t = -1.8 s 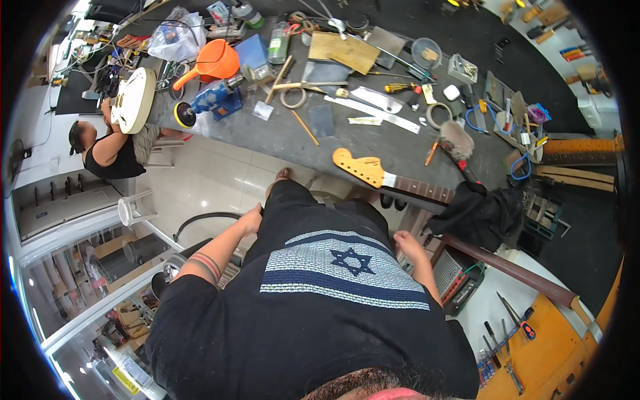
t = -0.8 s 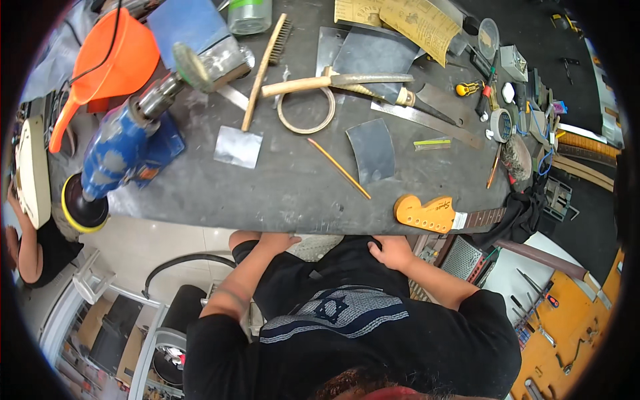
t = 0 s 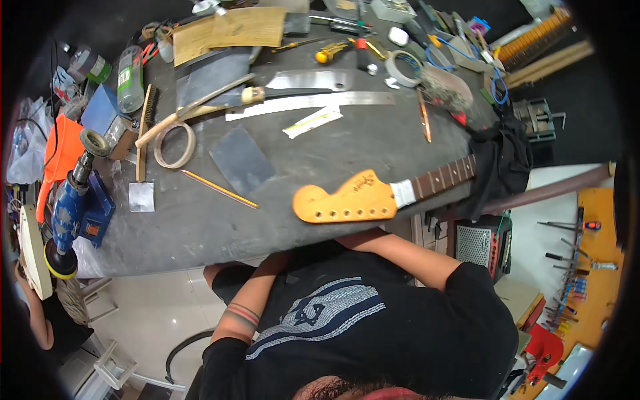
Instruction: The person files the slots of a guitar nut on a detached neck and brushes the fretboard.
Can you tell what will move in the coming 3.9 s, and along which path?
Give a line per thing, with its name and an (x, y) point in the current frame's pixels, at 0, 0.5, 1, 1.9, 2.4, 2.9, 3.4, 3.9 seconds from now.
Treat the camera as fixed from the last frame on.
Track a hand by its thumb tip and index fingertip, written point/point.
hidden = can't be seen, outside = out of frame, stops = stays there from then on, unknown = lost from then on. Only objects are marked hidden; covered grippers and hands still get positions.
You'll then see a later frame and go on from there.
guitar neck with maple headstock: (420, 187) (430, 189) (385, 196) (308, 221) (341, 212) (300, 193) (330, 195) (375, 190)
red-handled dusting brush: (452, 100) (452, 100) (452, 100) (487, 54) (202, 269) (408, 195) (222, 248) (315, 212)
black cloth: (498, 165) (488, 182) (471, 165) (498, 168) stops
left hand: (302, 250)/(300, 237) (381, 223)/(378, 206) (347, 218)/(335, 200) (233, 242)/(214, 214) (231, 332)/(195, 311) (389, 228)/(389, 207) (228, 299)/(202, 273) (313, 257)/(297, 223)
right hand: (329, 229)/(322, 215) (489, 153)/(490, 148) (490, 121)/(488, 109) (492, 76)/(474, 71) (434, 183)/(437, 162) (442, 176)/(446, 132) (444, 177)/(445, 134) (444, 181)/(446, 137)

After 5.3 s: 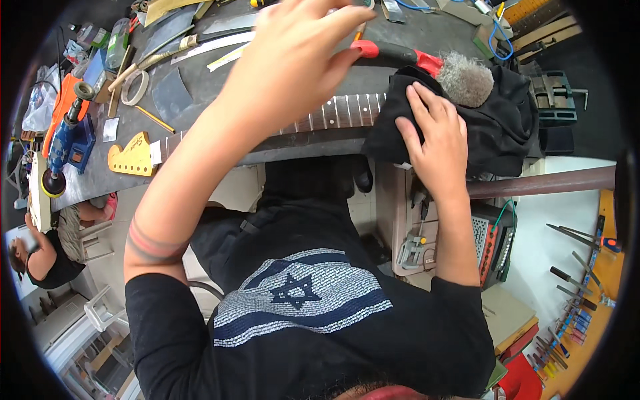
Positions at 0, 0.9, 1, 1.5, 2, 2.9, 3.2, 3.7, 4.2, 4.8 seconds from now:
guitar neck with maple headstock: (300, 120) (300, 120) (300, 120) (300, 120) (300, 120) (300, 120) (300, 120) (300, 120) (300, 120) (209, 139)
black cloth: (480, 125) (467, 89) (476, 71) (473, 58) (432, 84) (461, 88) stops
metal file with wooden handle: (145, 60) (145, 60) (145, 60) (145, 60) (145, 60) (145, 60) (134, 63) (124, 59) (94, 220) (155, 192)
left hand: (349, 49)/(371, 19) (260, 229)/(268, 213) (255, 234)/(259, 216) (220, 230)/(210, 209) (189, 235)/(173, 216) (111, 190)/(97, 170) (124, 88)/(122, 66) (119, 79)/(119, 69) (109, 244)/(104, 229) (162, 229)/(152, 209)
right hand: (403, 128)/(414, 95) (468, 59)/(456, 51) (497, 36)/(490, 24) outside (406, 50)/(389, 16) (253, 52)/(241, 33) (208, 109)/(191, 94) (231, 84)/(218, 71) (200, 76)/(192, 67) (185, 159)/(166, 153)

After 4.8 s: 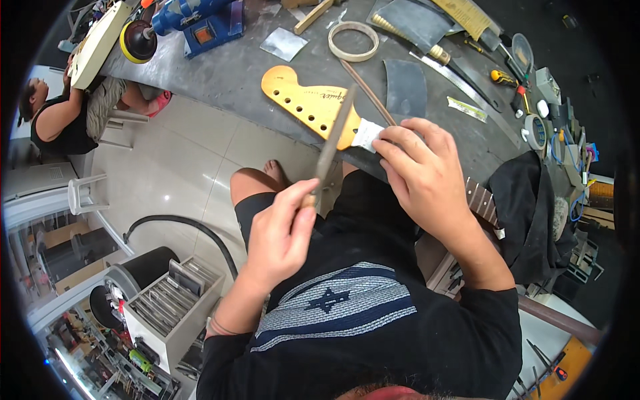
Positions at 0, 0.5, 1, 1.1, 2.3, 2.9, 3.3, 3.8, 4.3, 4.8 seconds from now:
guitar neck with maple headstock: (345, 125) (336, 120) (337, 120) (335, 120) (331, 120) (336, 120) stops
metal file with wooden handle: (324, 165) (347, 171) (355, 159) (361, 143) (364, 131) (337, 201) (363, 141) (346, 183) (329, 212) (361, 143)
left hand: (307, 209)/(312, 182) (327, 217)/(336, 195) (342, 205)/(350, 179) (350, 188)/(358, 161) (352, 178)/(363, 149) (324, 242)/(328, 222) (350, 187)/(359, 155) (333, 224)/(342, 199) (317, 246)/(322, 235) (348, 189)/(355, 166)
right hand: (391, 165)/(384, 147) (395, 166)/(380, 145) (393, 165)/(378, 143) (393, 165)/(378, 144) (401, 170)/(377, 144) (404, 166)/(380, 147) stops

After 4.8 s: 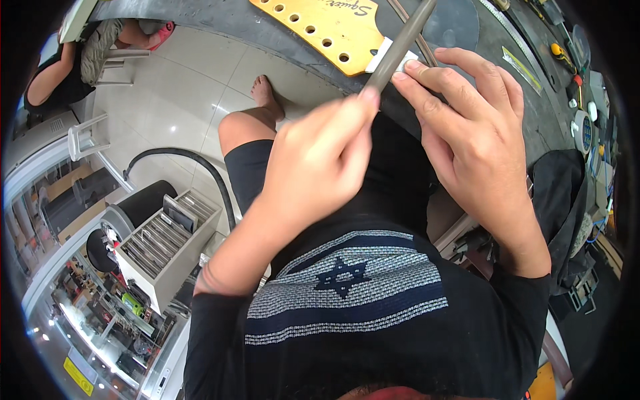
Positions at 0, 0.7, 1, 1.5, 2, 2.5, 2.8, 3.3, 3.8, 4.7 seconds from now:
metal file with wooden handle: (382, 75) (363, 103) (340, 150) (383, 72) (371, 99) (341, 144) (351, 130) (357, 113) (387, 63) (397, 59)
left hand: (356, 132)/(369, 103) (339, 151)/(357, 117) (321, 185)/(336, 163) (357, 128)/(373, 93) (343, 157)/(362, 121) (316, 197)/(334, 160) (328, 186)/(344, 151) (332, 172)/(349, 140) (365, 110)/(373, 89) (365, 121)/(383, 86)

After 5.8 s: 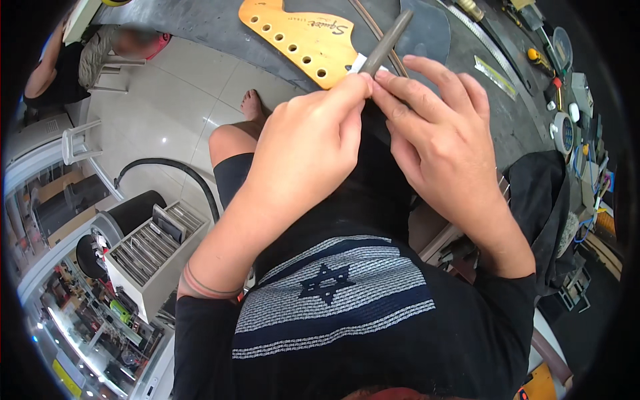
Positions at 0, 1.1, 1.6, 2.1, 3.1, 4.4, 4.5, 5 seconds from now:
metal file with wooden handle: (373, 64) (372, 67) (338, 129) (353, 103) (372, 67) (332, 136) (366, 78) (362, 90)
left hand: (346, 116)/(354, 95) (349, 118)/(361, 92) (315, 182)/(331, 148) (324, 159)/(344, 131) (351, 123)/(363, 93) (310, 185)/(326, 151) (333, 137)/(354, 101) (339, 139)/(355, 113)

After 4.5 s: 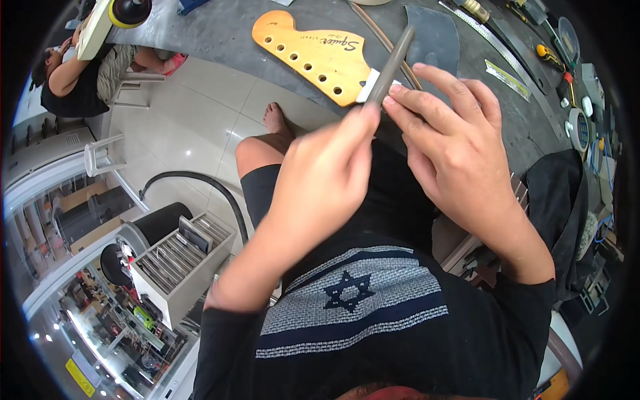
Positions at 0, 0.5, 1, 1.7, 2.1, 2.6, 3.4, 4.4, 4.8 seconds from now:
metal file with wooden handle: (379, 92) (376, 105) (355, 135) (376, 101) (370, 108) (378, 78) (378, 90) (345, 152) (356, 128)
left hand: (352, 152)/(369, 116) (357, 154)/(371, 128) (341, 176)/(355, 144) (356, 156)/(370, 124) (352, 162)/(364, 130) (366, 124)/(375, 100) (356, 148)/(369, 113) (330, 198)/(341, 170) (339, 178)/(350, 152)

